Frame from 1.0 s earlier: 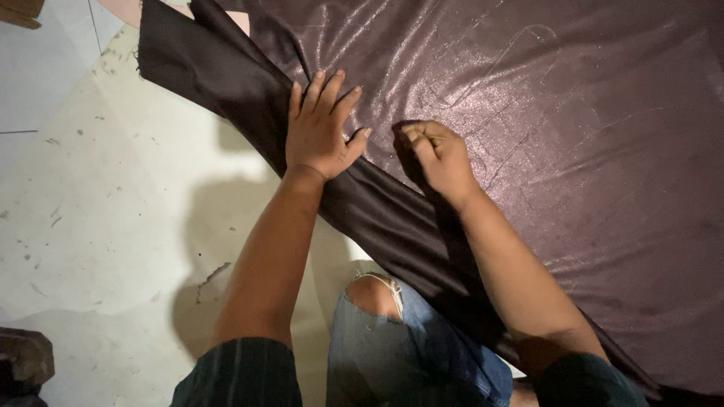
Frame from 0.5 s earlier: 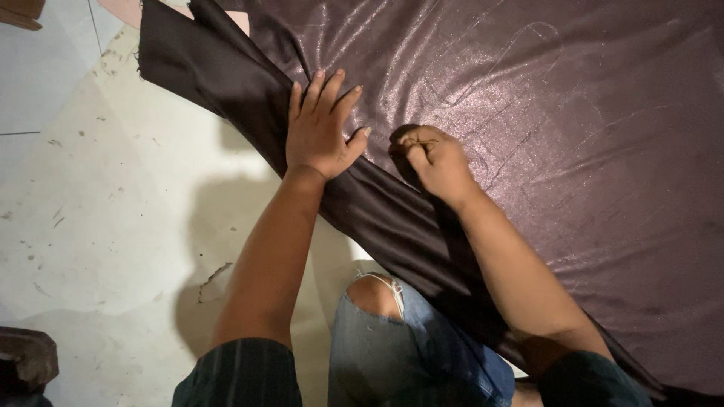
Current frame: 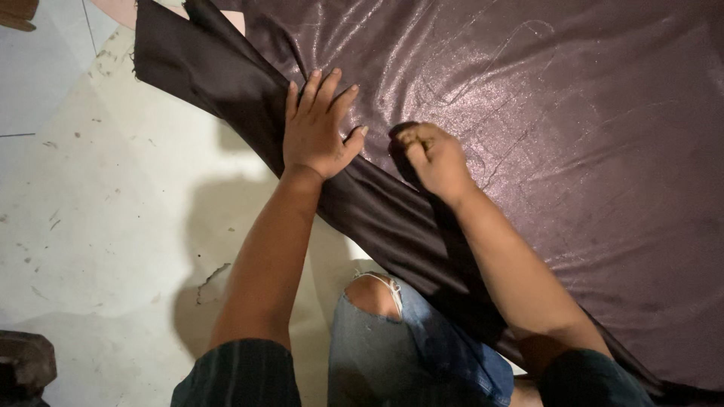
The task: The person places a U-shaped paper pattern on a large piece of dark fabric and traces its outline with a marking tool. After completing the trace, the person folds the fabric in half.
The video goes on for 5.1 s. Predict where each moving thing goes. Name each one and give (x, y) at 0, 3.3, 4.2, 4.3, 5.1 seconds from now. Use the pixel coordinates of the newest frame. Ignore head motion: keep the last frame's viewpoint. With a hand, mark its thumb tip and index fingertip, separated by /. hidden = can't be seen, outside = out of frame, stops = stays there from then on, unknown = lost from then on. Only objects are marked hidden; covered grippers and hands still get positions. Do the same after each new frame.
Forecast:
dark brown fabric: (541, 147) (445, 136) (512, 128) (520, 129) (555, 114)
thin marking tool: (405, 136) outside (628, 357) stops
left hand: (362, 128)/(353, 87) (327, 173)/(316, 134) (237, 67)/(217, 87) (234, 58)/(213, 74) outside
right hand: (409, 143)/(403, 138) outside (610, 326)/(635, 364) (616, 315)/(652, 320) (632, 332)/(666, 328)

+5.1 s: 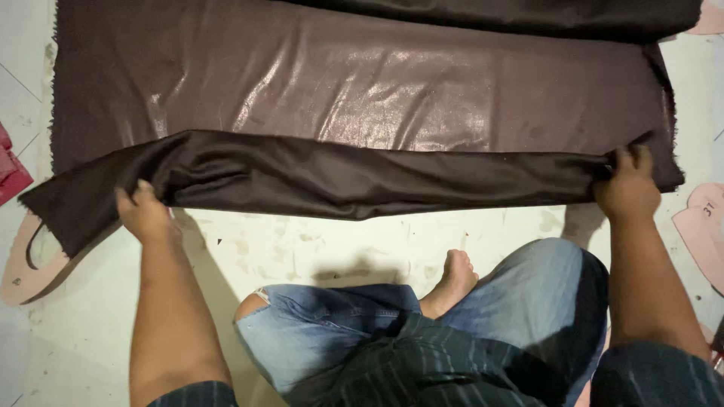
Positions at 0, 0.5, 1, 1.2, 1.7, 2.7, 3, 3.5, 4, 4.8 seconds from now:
dark brown fabric: (362, 107) (361, 101) (368, 122) (370, 103) (362, 87) (356, 117) (363, 123) (359, 135) (370, 155) (356, 155)
thin marking tool: (627, 197) (630, 198) (645, 194) (651, 192) (667, 186) (598, 201) (594, 246) hidden hidden hidden
left hand: (138, 182)/(128, 188) (163, 190)/(174, 191) (147, 234)/(141, 233) (129, 149)/(111, 135) (167, 152)/(124, 115) (232, 198)/(231, 157) (256, 188)/(249, 162) (244, 162)/(213, 175) (228, 215)/(194, 236) (260, 240)/(223, 259)
right hand: (598, 174)/(614, 148) (607, 181)/(608, 187) (633, 219)/(644, 227) (664, 185)/(676, 189) (639, 181)/(674, 166) (595, 209)/(597, 192) (579, 237)/(594, 249) (561, 87)/(541, 98) (563, 18)/(551, 40) (437, 23)/(446, 10)

